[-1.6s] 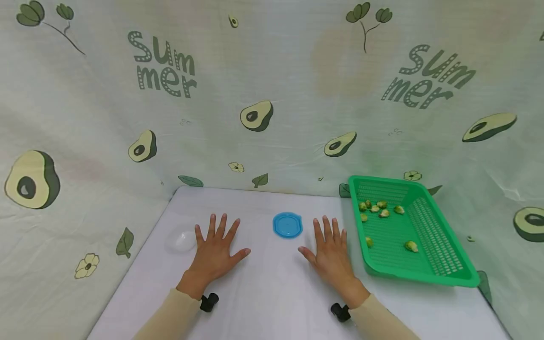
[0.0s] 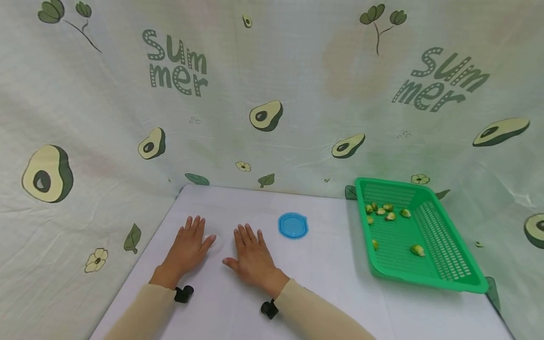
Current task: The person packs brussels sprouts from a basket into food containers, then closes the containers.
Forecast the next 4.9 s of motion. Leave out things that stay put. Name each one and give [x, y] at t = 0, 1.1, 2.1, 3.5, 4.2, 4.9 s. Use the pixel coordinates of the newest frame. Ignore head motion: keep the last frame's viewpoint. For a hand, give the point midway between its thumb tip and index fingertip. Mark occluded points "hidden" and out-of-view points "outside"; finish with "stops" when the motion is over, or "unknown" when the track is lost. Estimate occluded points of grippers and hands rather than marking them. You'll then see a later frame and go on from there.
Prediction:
clear plastic food container: [209, 243] [281, 256] [292, 254] stops
left hand: [206, 231] [279, 252] [281, 247] stops
right hand: [229, 248] [284, 261] unknown

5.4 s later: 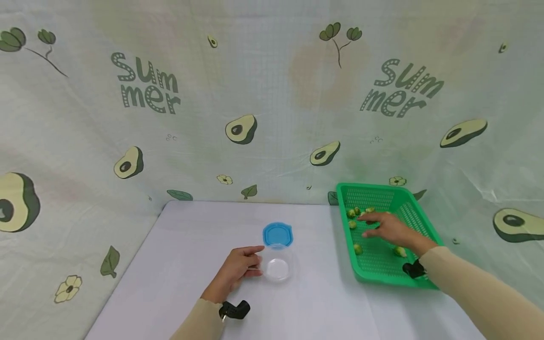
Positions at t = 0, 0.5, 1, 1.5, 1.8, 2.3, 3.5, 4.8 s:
brussels sprout: [357, 248] [358, 248] [363, 247] [361, 248] [363, 244] [365, 231] [372, 218] [354, 214]
right hand: [363, 229] [356, 239] [368, 239] [364, 251] [366, 246] [368, 234] [376, 218] [360, 214]

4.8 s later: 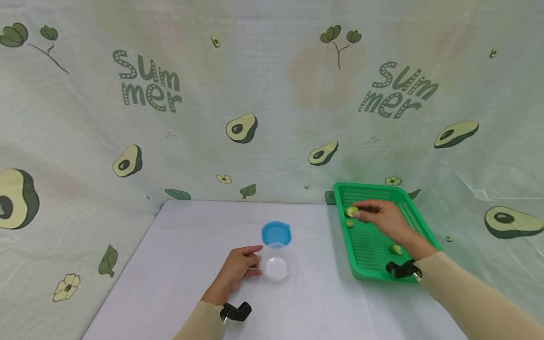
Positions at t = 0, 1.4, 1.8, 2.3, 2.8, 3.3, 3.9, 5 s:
brussels sprout: [353, 212] [304, 229] [291, 239] [277, 248] [274, 251] [275, 251] [273, 254] [278, 265]
right hand: [358, 212] [308, 232] [293, 243] [278, 251] [274, 254] [275, 255] [274, 258] [276, 254]

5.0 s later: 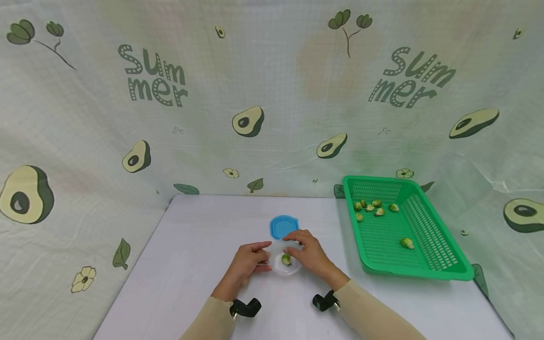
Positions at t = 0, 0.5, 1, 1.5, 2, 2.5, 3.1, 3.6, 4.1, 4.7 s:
brussels sprout: [407, 243] [407, 243] [407, 243] [407, 243] [407, 243] [407, 243] [407, 243] [396, 236] [394, 228] [393, 227]
right hand: [285, 248] [287, 241] [298, 232] [335, 216] [383, 207] [400, 213] [398, 226] [394, 225] [400, 222] [397, 227]

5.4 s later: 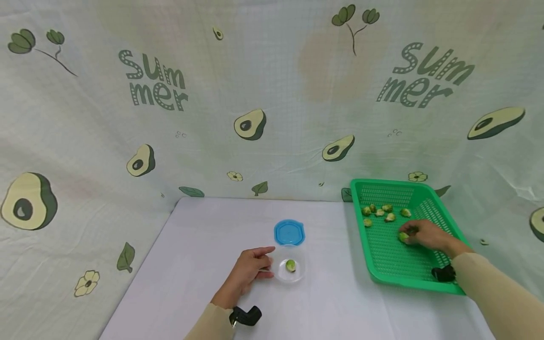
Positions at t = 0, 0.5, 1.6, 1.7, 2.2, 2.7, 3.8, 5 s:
brussels sprout: [404, 237] [398, 226] [391, 213] [390, 212] [379, 211] [366, 212] [328, 223] [287, 253]
right hand: [408, 238] [401, 227] [398, 212] [397, 211] [386, 210] [372, 212] [333, 226] [288, 256]

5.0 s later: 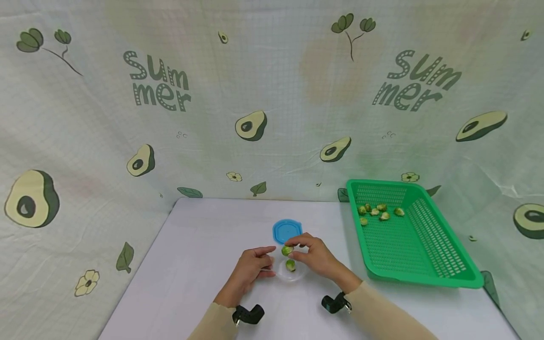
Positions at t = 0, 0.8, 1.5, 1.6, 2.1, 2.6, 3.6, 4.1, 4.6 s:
brussels sprout: [287, 250] [280, 255] [281, 262] stops
right hand: [288, 253] [281, 259] [282, 259] [282, 258] [285, 248] [292, 240] [326, 212] [363, 194] [372, 200]

